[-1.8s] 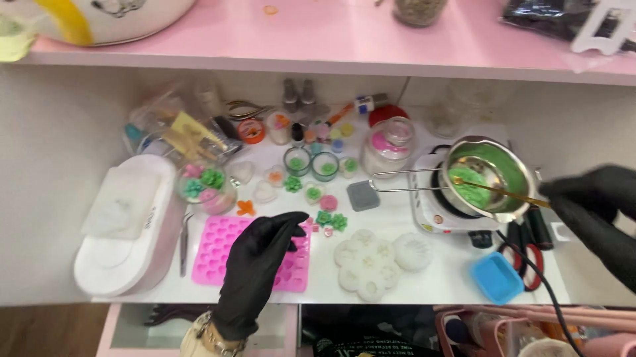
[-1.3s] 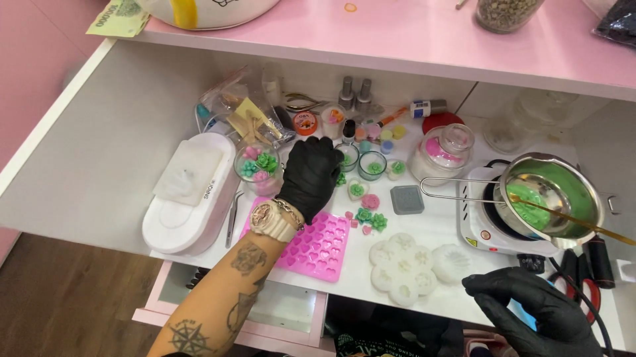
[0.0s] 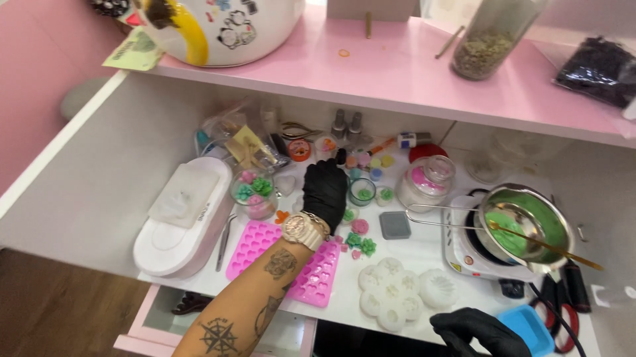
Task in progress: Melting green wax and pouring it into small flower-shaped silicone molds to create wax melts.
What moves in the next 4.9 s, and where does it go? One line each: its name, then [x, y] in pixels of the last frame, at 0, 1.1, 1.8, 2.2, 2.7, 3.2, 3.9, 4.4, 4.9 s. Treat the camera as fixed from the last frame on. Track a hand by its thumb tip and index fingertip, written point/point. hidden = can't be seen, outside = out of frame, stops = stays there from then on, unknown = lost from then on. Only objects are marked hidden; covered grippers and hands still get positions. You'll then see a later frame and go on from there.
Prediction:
small green wax succulent: [364, 193] [364, 193] [364, 193] [364, 193] [364, 193] [341, 208] [301, 235] [343, 240] [432, 238]
small green wax succulent: [349, 214] [349, 214] [349, 214] [349, 214] [349, 214] [349, 214] [341, 214] [359, 239] hidden
left hand: [337, 182]/[338, 161] [384, 282]/[398, 277] [354, 220]/[355, 204] [366, 198]/[364, 170] [372, 199]/[362, 187] [365, 191]/[359, 186] [300, 241]/[289, 223] [334, 247]/[333, 237] [431, 251]/[434, 231]
right hand: outside/[434, 349] [559, 224]/[561, 209] unknown

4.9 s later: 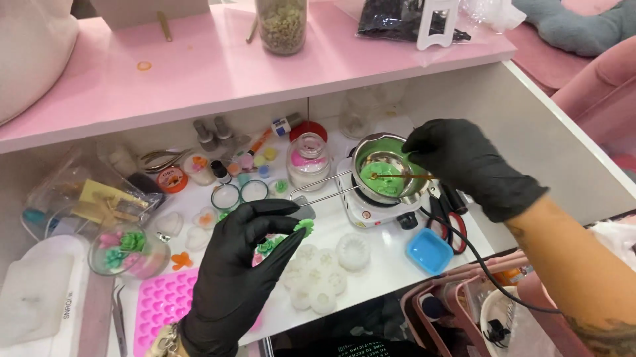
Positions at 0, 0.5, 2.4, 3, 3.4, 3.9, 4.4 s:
small green wax succulent: [305, 226] [355, 216] hidden hidden hidden hidden hidden
left hand: [299, 244]/[295, 223] [354, 229]/[345, 216] [133, 298]/[139, 286] [280, 198]/[272, 178] [284, 188]/[274, 171] [285, 184]/[273, 165] [284, 182]/[268, 179]
right hand: [415, 155]/[412, 147] [411, 159]/[404, 147] [401, 248]/[385, 232] [395, 296]/[378, 272] [400, 292]/[386, 271] stops

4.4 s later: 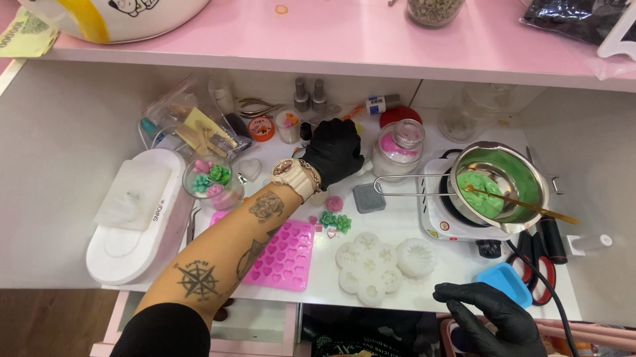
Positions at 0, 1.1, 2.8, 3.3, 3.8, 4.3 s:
small glass candle with white wax: [303, 157] [303, 157] [303, 157] [313, 156] [321, 187] [355, 259]
left hand: [363, 162]/[347, 154] [338, 168]/[332, 156] [310, 173]/[292, 146] [319, 172]/[308, 130] [331, 212]/[325, 169] [323, 269]/[364, 234]
right hand: [454, 318]/[443, 289] [436, 285]/[426, 260] unknown

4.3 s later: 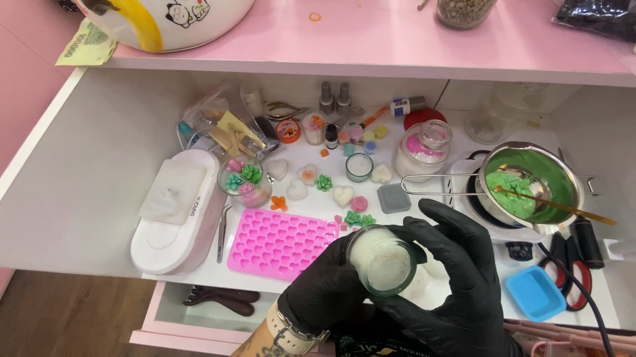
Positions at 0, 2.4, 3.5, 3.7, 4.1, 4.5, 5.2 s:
small glass candle with white wax: [383, 261] [412, 271] [398, 277] [395, 278] [395, 275] [387, 279] [373, 270]
left hand: [352, 269]/[390, 237] [411, 302]/[393, 218] [396, 311]/[382, 235] [395, 309]/[381, 237] [395, 304]/[382, 229] [400, 313]/[387, 243] [389, 304]/[385, 240]
right hand: [380, 290]/[413, 226] outside/[424, 317] [403, 299]/[409, 249] [404, 308]/[393, 285] [404, 309]/[395, 283] [411, 284]/[412, 248] [441, 260]/[437, 236]

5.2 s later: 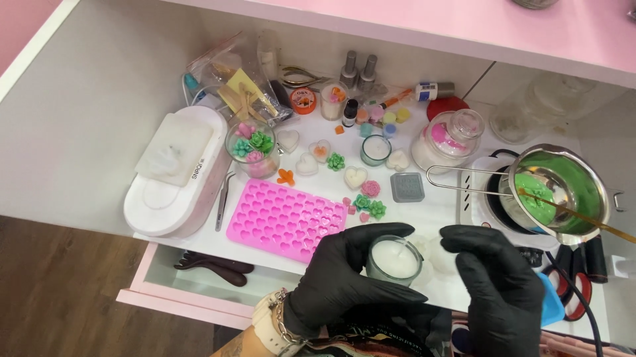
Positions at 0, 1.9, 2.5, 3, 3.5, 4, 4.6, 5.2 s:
small glass candle with white wax: [394, 262] [397, 260] [381, 260] [354, 239] [347, 136] stops
left hand: [411, 301]/[409, 231] [390, 278]/[404, 226] [364, 253]/[366, 220] [321, 212]/[327, 192] [279, 242]/[289, 218] [272, 237]/[285, 216] [295, 237]/[301, 214] [374, 248]/[385, 239]
right hand: [465, 260]/[465, 235] [418, 330]/[389, 279] [363, 282]/[378, 228] [335, 267]/[346, 213] [336, 154]/[345, 119] [344, 152]/[352, 120] [378, 261]/[377, 232] [476, 275]/[485, 259]

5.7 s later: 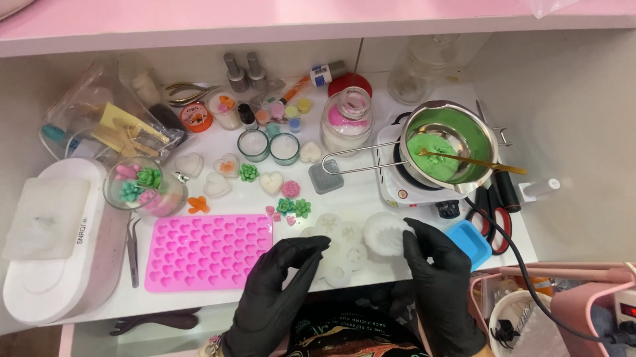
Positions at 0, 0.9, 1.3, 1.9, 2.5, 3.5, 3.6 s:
round white silicone mold: [386, 234] [355, 273] [351, 292] [355, 296] [362, 296] [349, 291] [349, 291]
left hand: [319, 264]/[325, 240] [335, 279]/[350, 244] [330, 258]/[359, 253] [335, 254]/[365, 274] [350, 279]/[364, 265] [331, 259]/[358, 268] [335, 280]/[348, 257]
right hand: [403, 241]/[408, 224] [384, 273]/[392, 245] [368, 299]/[367, 260] [386, 249]/[382, 249] [370, 251]/[369, 258] [412, 241]/[394, 259] [378, 264]/[381, 258]

